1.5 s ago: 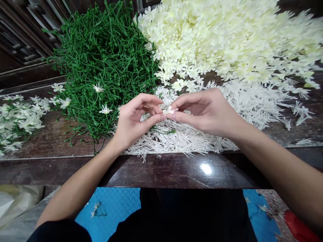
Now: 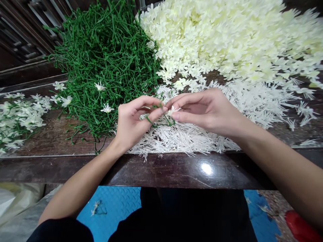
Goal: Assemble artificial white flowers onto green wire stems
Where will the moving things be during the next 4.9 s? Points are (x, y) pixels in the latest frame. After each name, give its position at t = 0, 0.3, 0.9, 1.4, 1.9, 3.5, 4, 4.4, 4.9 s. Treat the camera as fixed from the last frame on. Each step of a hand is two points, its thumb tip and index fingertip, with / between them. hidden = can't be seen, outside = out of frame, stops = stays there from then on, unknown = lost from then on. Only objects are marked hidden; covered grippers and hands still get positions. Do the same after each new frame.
branched green wire stem: (163, 114) (169, 96) (165, 105) (162, 108) (163, 111) (166, 116) (166, 118) (162, 111) (165, 108)
small white artificial flower: (173, 112) (193, 82) (195, 79) (176, 100) (174, 105) (173, 114) (172, 117) (172, 110) (158, 95)
left hand: (168, 110)/(163, 107) (155, 99)/(153, 88) (149, 120)/(165, 103) (165, 114)/(167, 113) (167, 114)/(169, 112) (168, 120)/(168, 120) (167, 121)/(168, 124) (168, 113)/(168, 114) (159, 100)/(157, 97)
right hand: (171, 121)/(171, 116) (185, 89)/(193, 87) (188, 87)/(195, 84) (171, 111)/(178, 109) (169, 115)/(176, 114) (172, 120)/(174, 122) (175, 120)/(173, 126) (186, 98)/(187, 89) (187, 95)/(181, 92)

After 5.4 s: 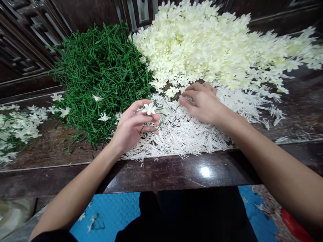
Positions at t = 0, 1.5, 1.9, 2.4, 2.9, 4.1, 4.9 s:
branched green wire stem: (157, 117) (152, 124) (153, 125) (152, 124) (152, 123) (153, 126) (156, 129)
small white artificial flower: (149, 109) (145, 122) (146, 123) (143, 122) (144, 122) (145, 123) (149, 125)
left hand: (154, 118)/(152, 104) (167, 124)/(160, 120) (167, 127)/(161, 121) (164, 124)/(159, 118) (163, 122)/(161, 116) (167, 124)/(162, 121) (170, 129)/(163, 119)
right hand: (180, 99)/(179, 102) (165, 124)/(167, 113) (168, 115)/(168, 118) (168, 119)/(164, 120) (168, 119)/(163, 125) (161, 128)/(159, 124) (164, 120)/(168, 121)

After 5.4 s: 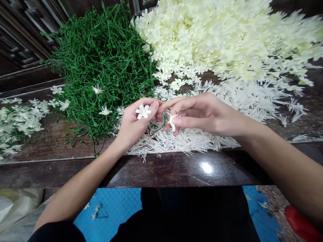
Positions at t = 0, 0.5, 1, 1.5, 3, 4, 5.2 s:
branched green wire stem: (158, 125) (159, 110) (154, 122) (154, 124) (154, 133) (133, 108) hidden
small white artificial flower: (143, 112) (148, 119) (165, 128) (168, 133) (167, 138) (135, 78) hidden
small white artificial flower: (172, 122) (171, 115) (171, 108) (170, 110) (167, 115) (148, 107) hidden
left hand: (161, 105)/(162, 107) (171, 114)/(166, 110) (166, 113)/(165, 111) (168, 115)/(167, 114) (163, 120)/(167, 122) (135, 93)/(137, 90) (128, 87)/(128, 87)
right hand: (170, 125)/(173, 130) (170, 122)/(170, 123) (169, 118)/(174, 116) (169, 118)/(172, 120) (169, 120)/(168, 126) (174, 106)/(171, 98) (173, 110)/(169, 112)

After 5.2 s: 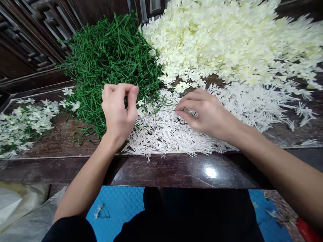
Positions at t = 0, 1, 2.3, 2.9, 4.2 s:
left hand: (136, 89)/(136, 89) (157, 103)/(162, 94) (151, 99)/(142, 72) (171, 112)/(171, 92) (173, 117)/(176, 113)
right hand: (178, 112)/(174, 114) (187, 93)/(185, 80) (186, 112)/(184, 112) (176, 115)/(172, 117) (175, 120)/(181, 117)

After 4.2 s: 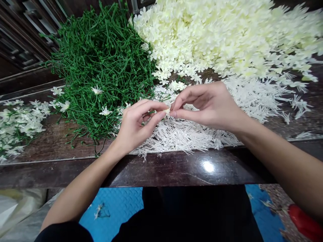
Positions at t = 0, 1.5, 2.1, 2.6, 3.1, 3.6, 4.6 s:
left hand: (168, 115)/(170, 110) (166, 114)/(165, 110) (165, 113)/(165, 110) (169, 114)/(168, 110) (168, 114)/(169, 110) (167, 114)/(171, 110) (172, 115)/(164, 108)
right hand: (169, 118)/(175, 114) (171, 117)/(176, 117) (173, 118)/(180, 116) (172, 118)/(179, 119) (171, 118)/(180, 120) (170, 119)/(181, 118) (167, 118)/(181, 114)

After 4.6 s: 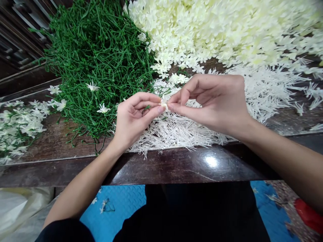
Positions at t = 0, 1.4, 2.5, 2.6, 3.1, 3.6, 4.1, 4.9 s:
small white artificial flower: (165, 106) (169, 101) (169, 101) (168, 103) (168, 104) (166, 105) (166, 106) (165, 108)
branched green wire stem: hidden (158, 100) (161, 101) (161, 102) (162, 104) (161, 107) (161, 109) (161, 111)
left hand: (172, 110)/(164, 103) (163, 104)/(153, 75) (164, 105)/(162, 102) (165, 106)/(162, 103) (166, 105)/(162, 107) (163, 109)/(162, 109) (161, 111)/(162, 110) (163, 112)/(163, 113)
right hand: (167, 113)/(182, 109) (163, 108)/(175, 109) (168, 105)/(173, 109) (167, 106)/(172, 110) (169, 106)/(171, 112) (168, 109)/(167, 114) (166, 110)/(164, 116) (167, 111)/(164, 119)

